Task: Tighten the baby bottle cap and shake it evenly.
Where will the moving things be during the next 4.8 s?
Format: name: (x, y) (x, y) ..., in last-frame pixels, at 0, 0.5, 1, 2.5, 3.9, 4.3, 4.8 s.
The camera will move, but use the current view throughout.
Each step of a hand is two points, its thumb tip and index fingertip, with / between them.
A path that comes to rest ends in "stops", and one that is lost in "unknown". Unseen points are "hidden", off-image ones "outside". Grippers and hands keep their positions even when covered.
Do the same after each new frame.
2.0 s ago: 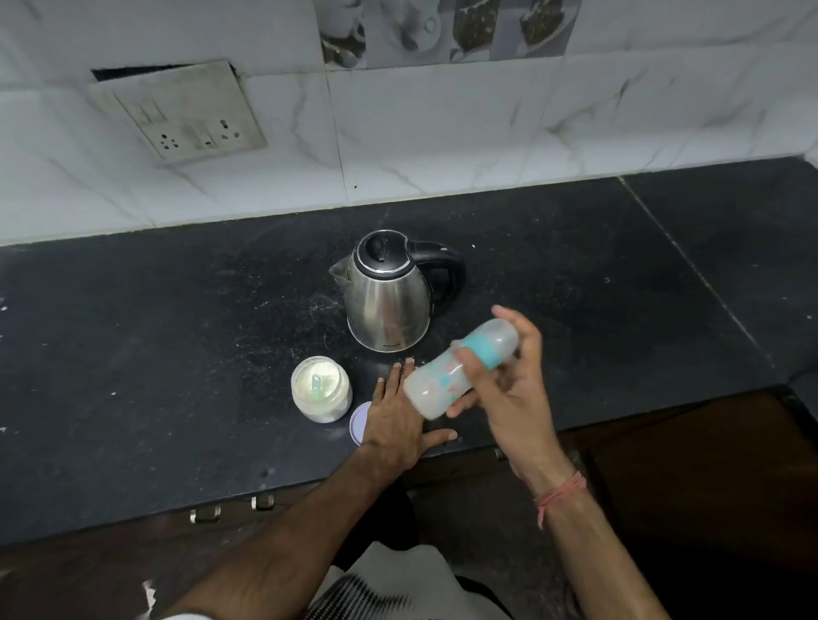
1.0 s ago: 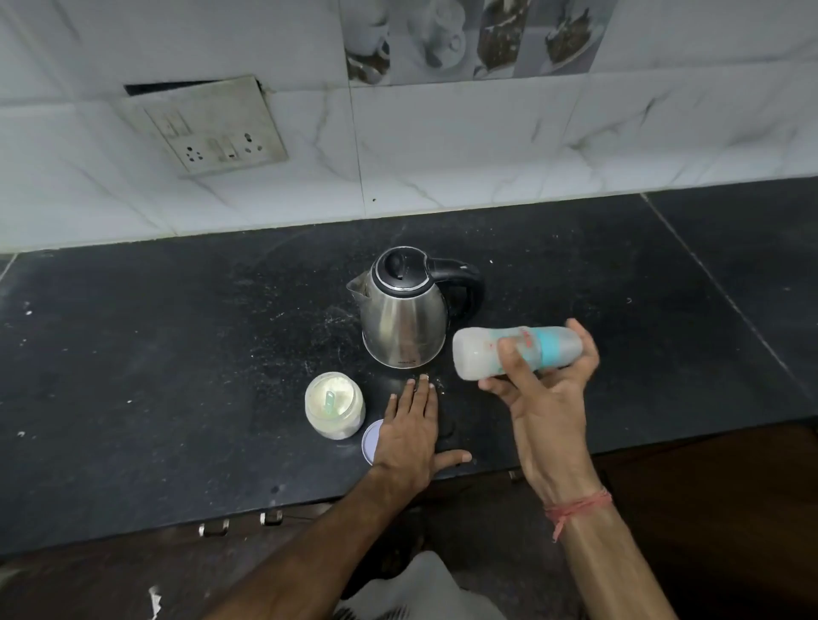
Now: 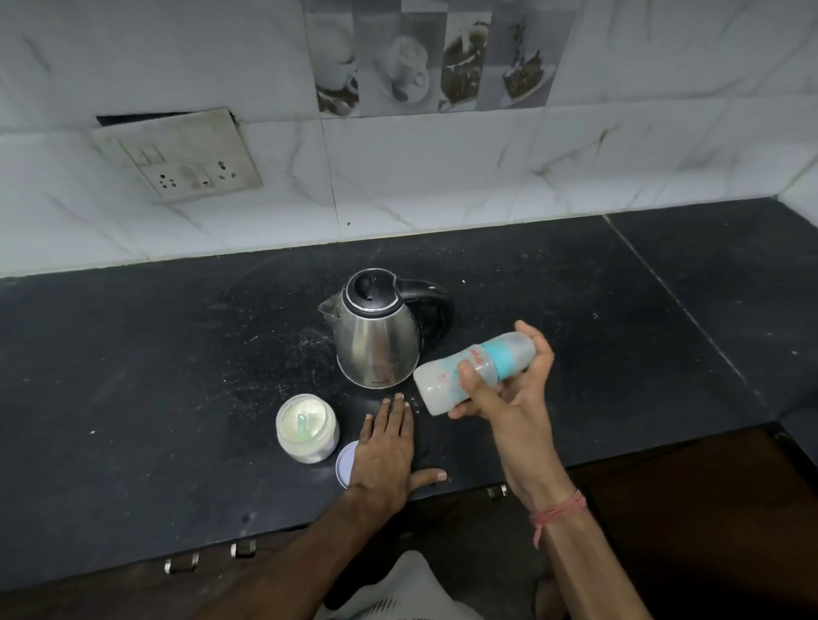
baby bottle with teal collar: (474, 372) (478, 371) (476, 370) (449, 381) (459, 364) (435, 387) (429, 389)
right hand: (458, 380)/(506, 327) (463, 376)/(510, 329) (468, 365)/(505, 328) (444, 378)/(476, 327) (458, 350)/(486, 307) (437, 371)/(458, 323) (433, 371)/(453, 324)

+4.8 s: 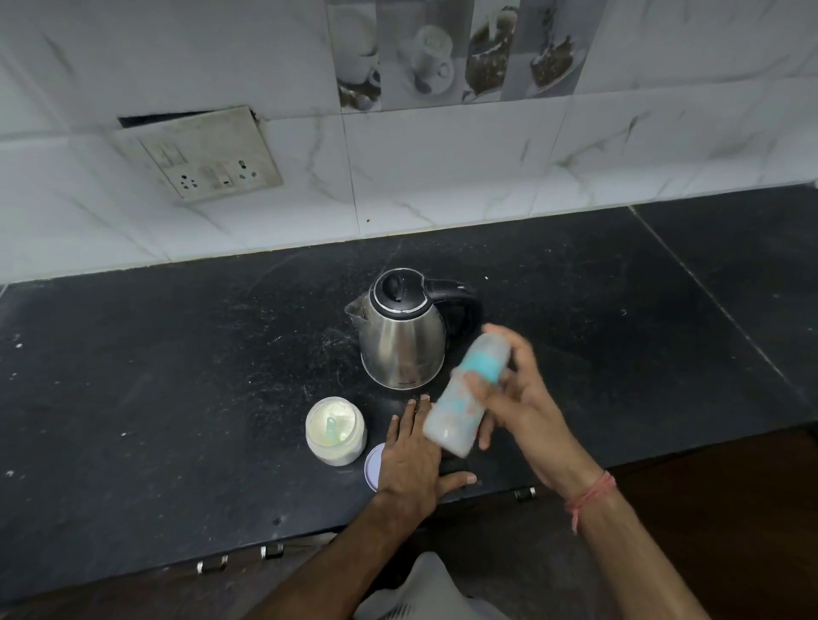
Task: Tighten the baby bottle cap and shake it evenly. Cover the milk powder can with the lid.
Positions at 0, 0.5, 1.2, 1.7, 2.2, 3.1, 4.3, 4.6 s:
baby bottle with teal collar: (468, 394) (481, 380) (464, 408) (475, 404) (460, 408) (469, 396) (481, 406) (473, 411)
left hand: (474, 467)/(432, 394) (476, 465)/(433, 393) (478, 462)/(435, 393) (477, 465)/(434, 391) (475, 467)/(431, 395) (479, 469)/(449, 394) (454, 452)/(429, 401) (392, 393)/(339, 375)
right hand: (473, 376)/(491, 325) (485, 357)/(502, 314) (473, 382)/(490, 341) (490, 376)/(509, 334) (474, 384)/(493, 335) (478, 379)/(501, 330) (466, 415)/(487, 373) (447, 422)/(489, 368)

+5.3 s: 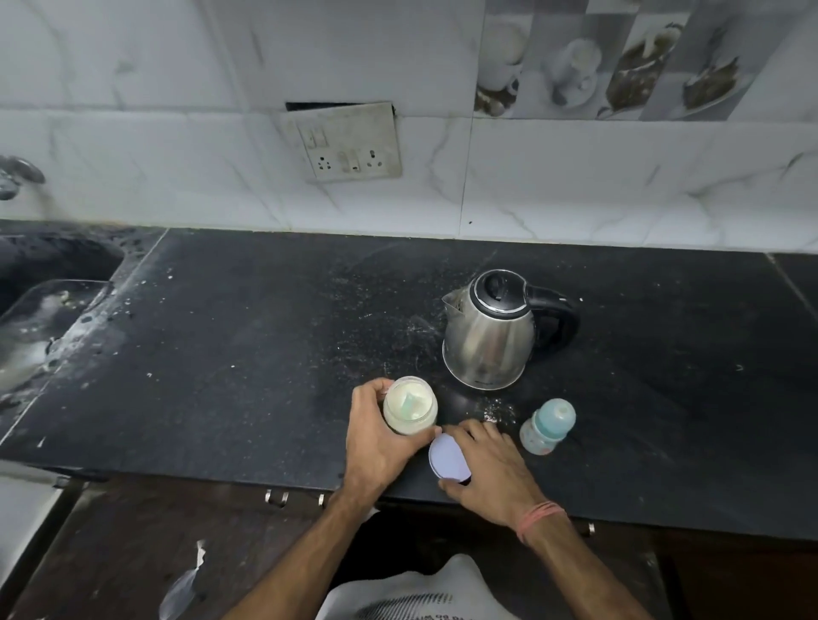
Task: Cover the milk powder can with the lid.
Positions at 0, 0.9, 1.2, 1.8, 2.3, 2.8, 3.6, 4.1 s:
round pale lavender can lid: (450, 458) (404, 399) stops
left hand: (441, 432)/(394, 389) (430, 423)/(391, 395) (427, 423)/(391, 395) (434, 428)/(389, 393) (436, 428)/(391, 395) (430, 423)/(390, 398) (422, 419)/(389, 398) (425, 416)/(389, 397)
right hand: (438, 478)/(442, 422) (393, 419)/(388, 364) (387, 420)/(401, 373) (390, 427)/(440, 393) (389, 398)/(432, 390) (381, 412)/(417, 377) (394, 415)/(411, 371) (382, 405)/(414, 374)

